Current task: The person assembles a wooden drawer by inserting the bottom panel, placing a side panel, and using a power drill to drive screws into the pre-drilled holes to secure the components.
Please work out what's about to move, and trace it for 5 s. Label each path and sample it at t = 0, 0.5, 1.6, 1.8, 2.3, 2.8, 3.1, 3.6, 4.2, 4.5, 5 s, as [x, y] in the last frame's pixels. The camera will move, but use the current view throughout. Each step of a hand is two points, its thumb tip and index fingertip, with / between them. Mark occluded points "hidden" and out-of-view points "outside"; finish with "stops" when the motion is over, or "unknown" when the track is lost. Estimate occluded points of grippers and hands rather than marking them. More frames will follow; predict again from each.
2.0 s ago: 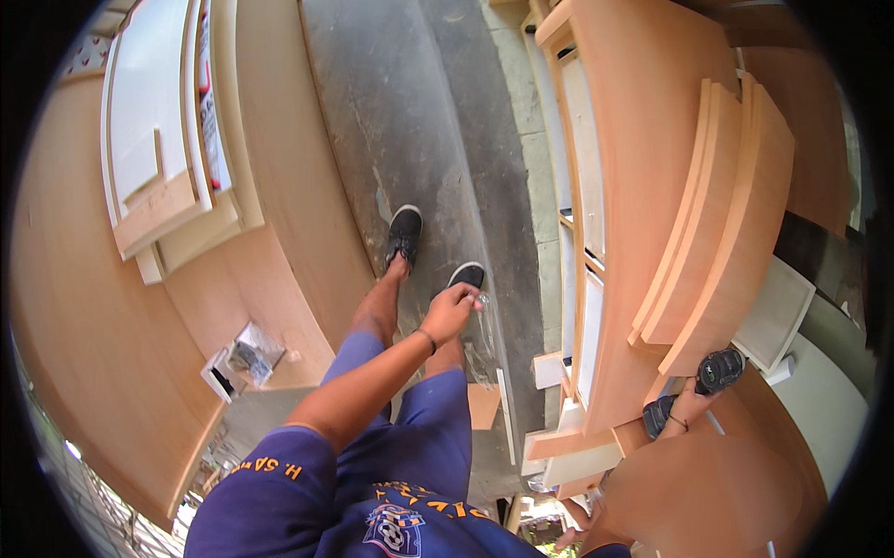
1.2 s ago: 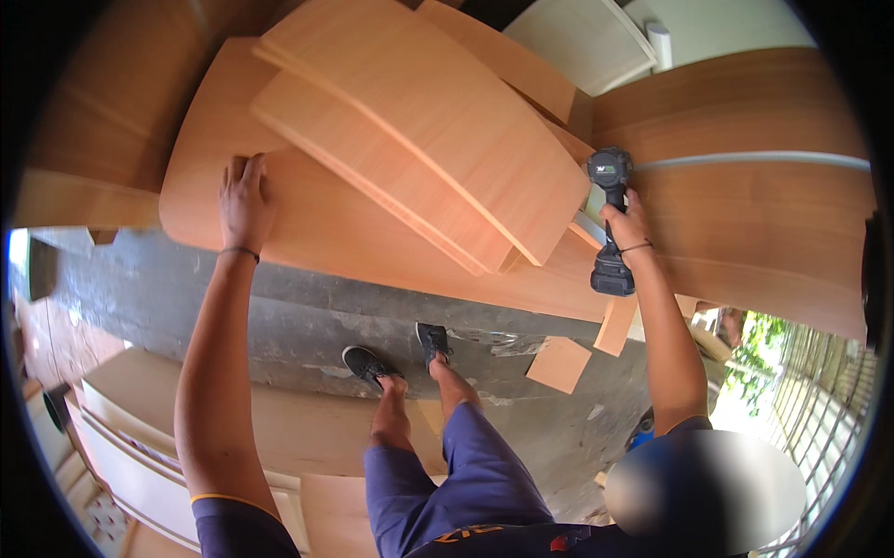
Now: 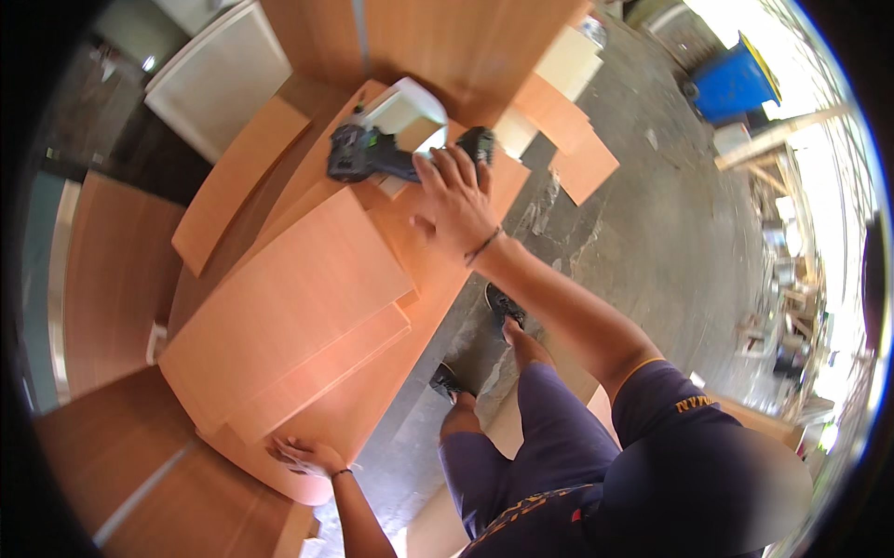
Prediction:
black cordless drill: [402, 159] [422, 156] stops
rectangular wooden drawer panel: [552, 113] [552, 113] [637, 241] [587, 290] [504, 330] [459, 334] [427, 346] [408, 351] [401, 337] [402, 338] [361, 367]
left hand: [290, 444]/[271, 439] [278, 441]/[259, 445] [279, 436]/[254, 438] [275, 442]/[254, 442] [287, 452]/[262, 443] [309, 433]/[286, 429] [318, 427]/[293, 424] [301, 432]/[276, 425] [298, 435]/[271, 416] [302, 434]/[274, 417] [378, 438]/[377, 433]
right hand: [422, 216]/[424, 157] [580, 182]/[567, 191] [678, 321]/[676, 301] [660, 338]/[658, 319] [592, 320]/[586, 309] [531, 295]/[516, 290] [486, 299]/[468, 294] [472, 299]/[450, 292] [460, 287]/[440, 281] [461, 293]/[443, 285] [425, 314]/[401, 305]

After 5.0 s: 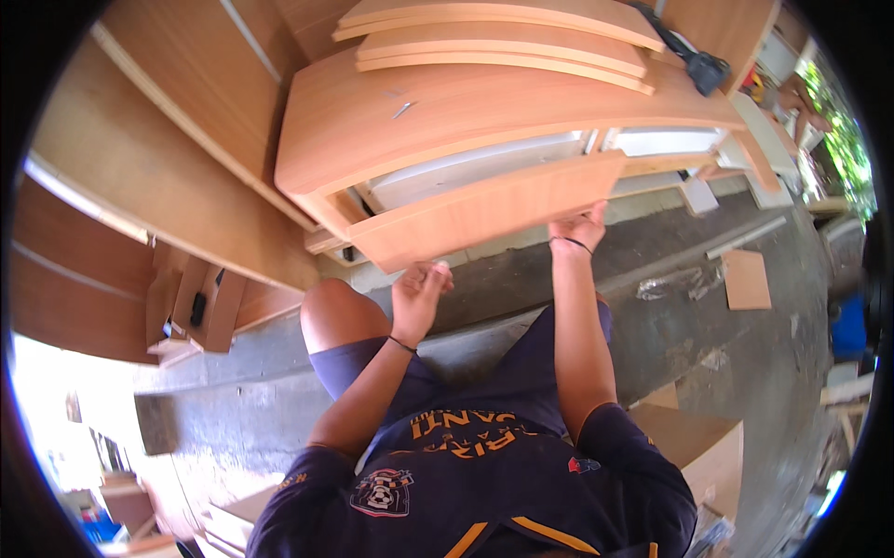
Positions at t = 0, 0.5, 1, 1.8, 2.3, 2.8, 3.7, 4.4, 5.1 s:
rectangular wooden drawer panel: [492, 209] [488, 185] [474, 179] [477, 160] stops
left hand: [439, 267]/[440, 267] [417, 229]/[424, 227] [403, 218]/[411, 218] [392, 208]/[402, 204] [394, 208]/[400, 206] stops
right hand: [606, 202]/[588, 181] [602, 191]/[585, 170] [584, 178]/[573, 170] [575, 163]/[567, 165] stops

